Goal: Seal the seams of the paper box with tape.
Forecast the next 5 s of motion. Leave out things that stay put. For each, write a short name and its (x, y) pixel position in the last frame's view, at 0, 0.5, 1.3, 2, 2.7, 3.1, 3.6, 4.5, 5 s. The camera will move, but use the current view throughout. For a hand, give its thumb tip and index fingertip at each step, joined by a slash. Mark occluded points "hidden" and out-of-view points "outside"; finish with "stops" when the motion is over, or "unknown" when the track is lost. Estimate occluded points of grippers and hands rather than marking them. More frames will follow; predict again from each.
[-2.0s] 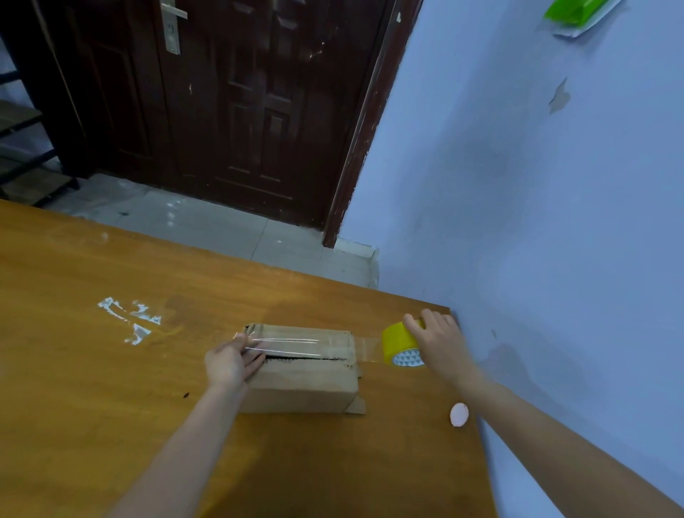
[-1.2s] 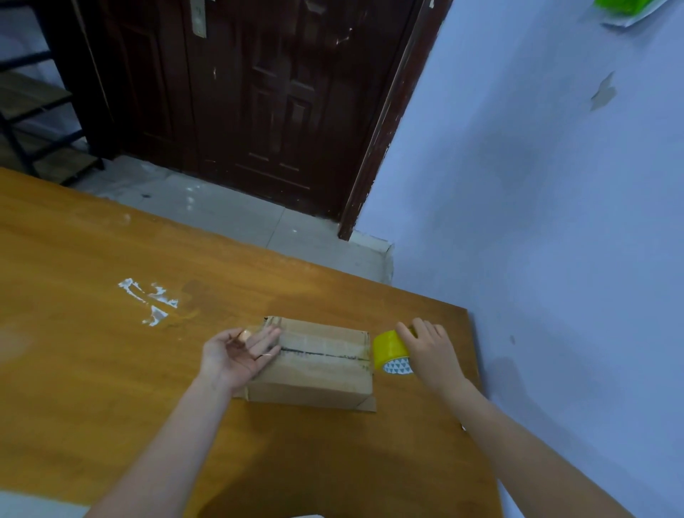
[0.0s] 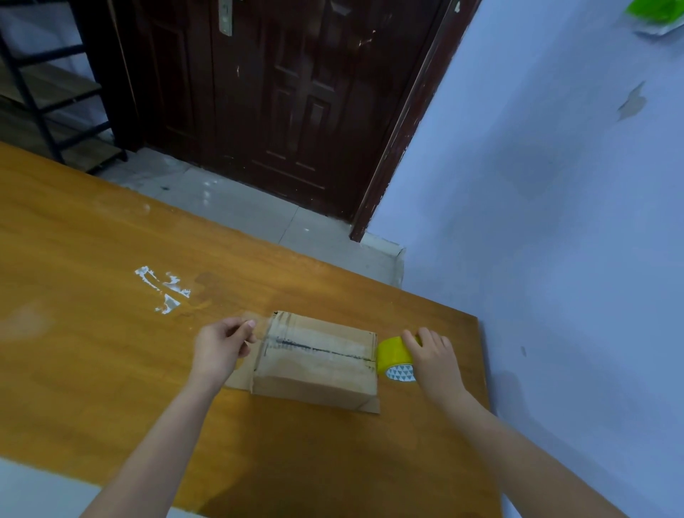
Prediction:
brown cardboard box: (316, 361) (316, 361) (314, 360) (304, 362) (310, 356) (344, 339) (347, 333) (359, 341) (363, 343)
yellow packing tape roll: (398, 359) (398, 360) (396, 361) (379, 370) (380, 393) (397, 387) (393, 391) (390, 397) (388, 443)
left hand: (250, 320)/(253, 336) (248, 334)/(253, 342) (262, 341)/(262, 349) (265, 317)/(258, 316) (272, 296)/(273, 297) (320, 281)/(317, 273) (366, 346)/(355, 320) (367, 343)/(359, 314) (370, 345)/(363, 315)
right hand: (428, 370)/(411, 344) (429, 373)/(411, 346) (429, 379)/(411, 347) (411, 392)/(398, 360) (382, 407)/(389, 372) (395, 398)/(408, 371) (387, 400)/(401, 375) (385, 394)/(402, 391) (375, 414)/(390, 422)

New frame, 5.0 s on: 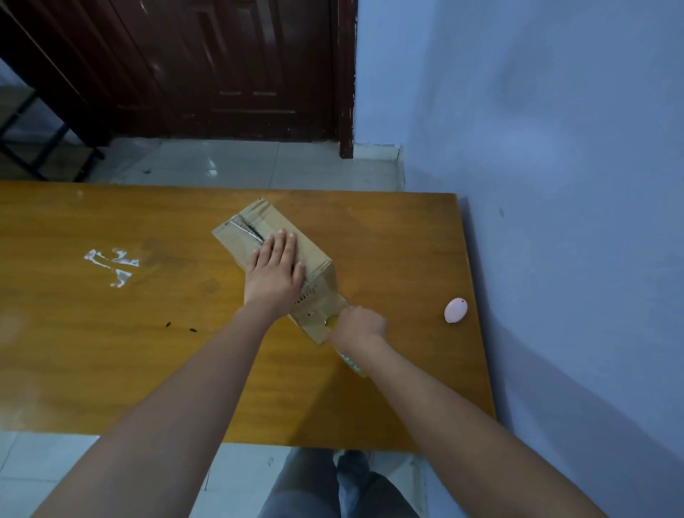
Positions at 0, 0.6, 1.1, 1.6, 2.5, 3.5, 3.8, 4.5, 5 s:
yellow packing tape roll: (346, 347) (344, 336) (352, 350) (354, 358) stops
small pink oval cutter: (455, 310) (455, 310) (455, 310) (455, 310) (455, 310) (444, 317) (412, 314) (394, 311) (355, 309)
left hand: (298, 259)/(287, 231) (297, 276)/(301, 273) (348, 327)/(305, 267) (350, 329)/(306, 267) (353, 329)/(303, 264) stops
right hand: (326, 324)/(348, 327) (335, 354)/(360, 304) (334, 350)/(352, 320) (334, 354)/(344, 339) (331, 347)/(349, 326) (442, 317)/(445, 317) (399, 318)/(396, 322) (381, 294)/(377, 312) (356, 314)/(361, 310)

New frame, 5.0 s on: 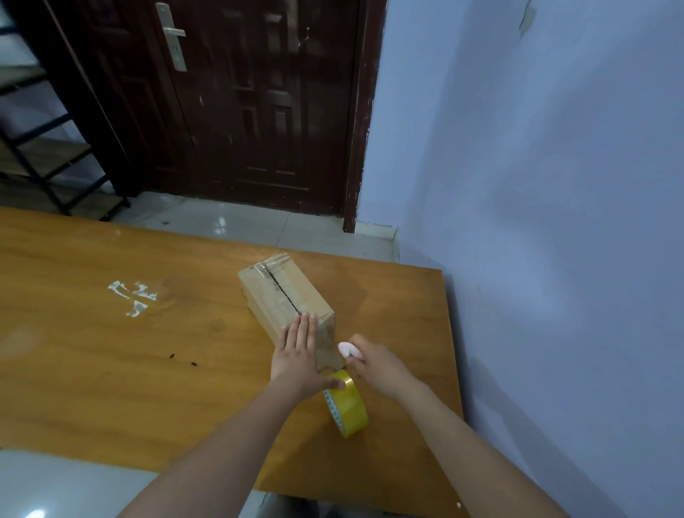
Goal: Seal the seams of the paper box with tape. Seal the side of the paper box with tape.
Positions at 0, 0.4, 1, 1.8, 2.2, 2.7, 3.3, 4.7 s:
brown cardboard box: (289, 304) (290, 303) (289, 304) (288, 301) (289, 300) (289, 304) (287, 304) (268, 317)
small pink oval cutter: (349, 351) (332, 345) (335, 341) (376, 371) (393, 384) stops
left hand: (348, 377)/(310, 310) (349, 379)/(311, 312) (350, 380)/(311, 312) (351, 380)/(310, 312) (344, 374)/(312, 311) (317, 331)/(306, 322) (316, 344)/(300, 327) (290, 350)/(306, 303)
right hand: (350, 357)/(354, 354) (342, 349)/(336, 339) (361, 371)/(357, 356) (361, 368)/(375, 350) (320, 362)/(321, 358) (319, 366)/(322, 369) (321, 367)/(325, 369) (361, 375)/(351, 370)

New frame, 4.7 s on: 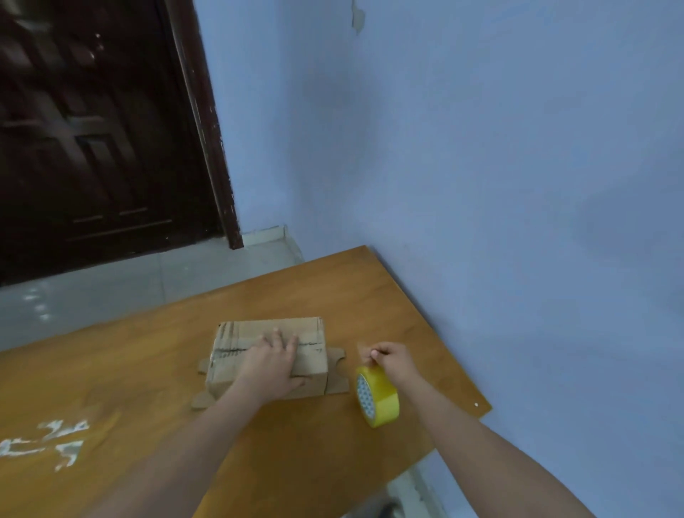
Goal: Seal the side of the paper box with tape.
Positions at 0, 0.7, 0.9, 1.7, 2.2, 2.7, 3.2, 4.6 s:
brown cardboard box: (268, 359) (288, 381) stops
yellow packing tape roll: (377, 395) (378, 349) (380, 340) (352, 304) (355, 305) (374, 348) (359, 368) (353, 395)
left hand: (307, 376)/(294, 327) (356, 292)/(340, 299) (348, 286)/(339, 292) (314, 294)/(320, 292) (315, 286)/(320, 291) (307, 285)/(311, 291) (305, 297)/(303, 307) (305, 310)/(303, 324)
right hand: (375, 358)/(366, 359) (353, 298)/(352, 310) (359, 291)/(352, 293) (345, 277)/(344, 284) (348, 273)/(349, 287) (351, 304)/(374, 318) (345, 354)/(355, 365) (341, 363)/(351, 380)

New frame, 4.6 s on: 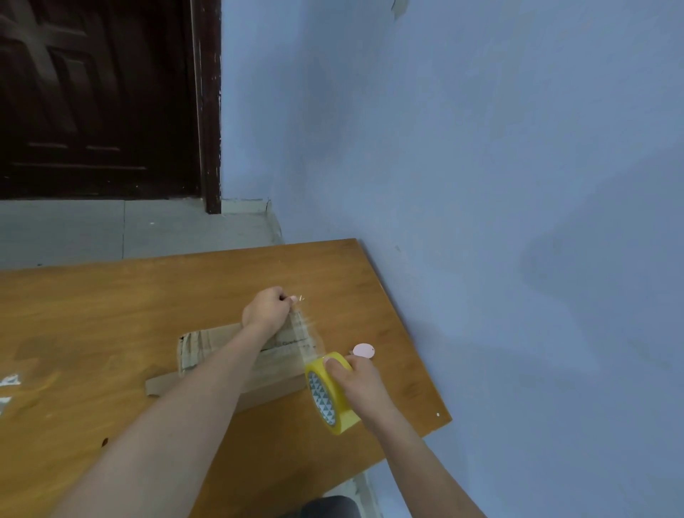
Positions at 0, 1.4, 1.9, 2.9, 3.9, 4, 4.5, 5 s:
brown cardboard box: (254, 364) (254, 364) (254, 364) (260, 359) (227, 351) stops
yellow packing tape roll: (332, 393) (334, 402) (330, 405) (325, 403) (305, 385) (305, 384) (302, 412) (308, 410)
left hand: (291, 295)/(286, 309) (292, 293)/(285, 307) (292, 298)/(284, 310) (283, 315)/(283, 327) (284, 335)/(281, 308) stops
right hand: (325, 358)/(332, 377) (326, 365)/(324, 382) (324, 369)/(321, 382) (320, 367)/(320, 371) (300, 357)/(299, 369) (301, 353)/(301, 368) (294, 368)/(302, 380) (304, 402)/(302, 422)

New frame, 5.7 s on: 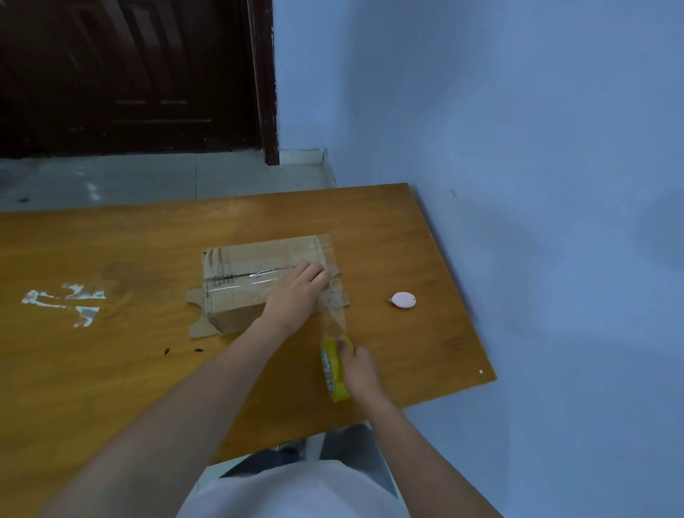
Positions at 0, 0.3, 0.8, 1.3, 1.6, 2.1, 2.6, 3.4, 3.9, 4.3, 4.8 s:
small pink oval cutter: (403, 300) (403, 300) (400, 299) (390, 303) (361, 321) (352, 321) (388, 334) stops
left hand: (307, 293)/(320, 283) (337, 336)/(321, 280) (344, 345)/(319, 273) (342, 345)/(320, 275) (343, 347)/(320, 277) (344, 343)/(321, 273) (346, 342)/(322, 272) (331, 305)/(326, 284) (327, 300)/(316, 288) (319, 290)/(313, 284) (316, 308)/(312, 285)
right hand: (339, 335)/(333, 356) (339, 332)/(327, 350) (395, 302)/(406, 299) (385, 306)/(389, 304) (349, 328)/(356, 312) (343, 320)/(351, 310) (377, 336)/(401, 315) (335, 330)/(332, 328) (332, 330)/(333, 330) (336, 338)/(337, 337) (347, 336)/(350, 332)

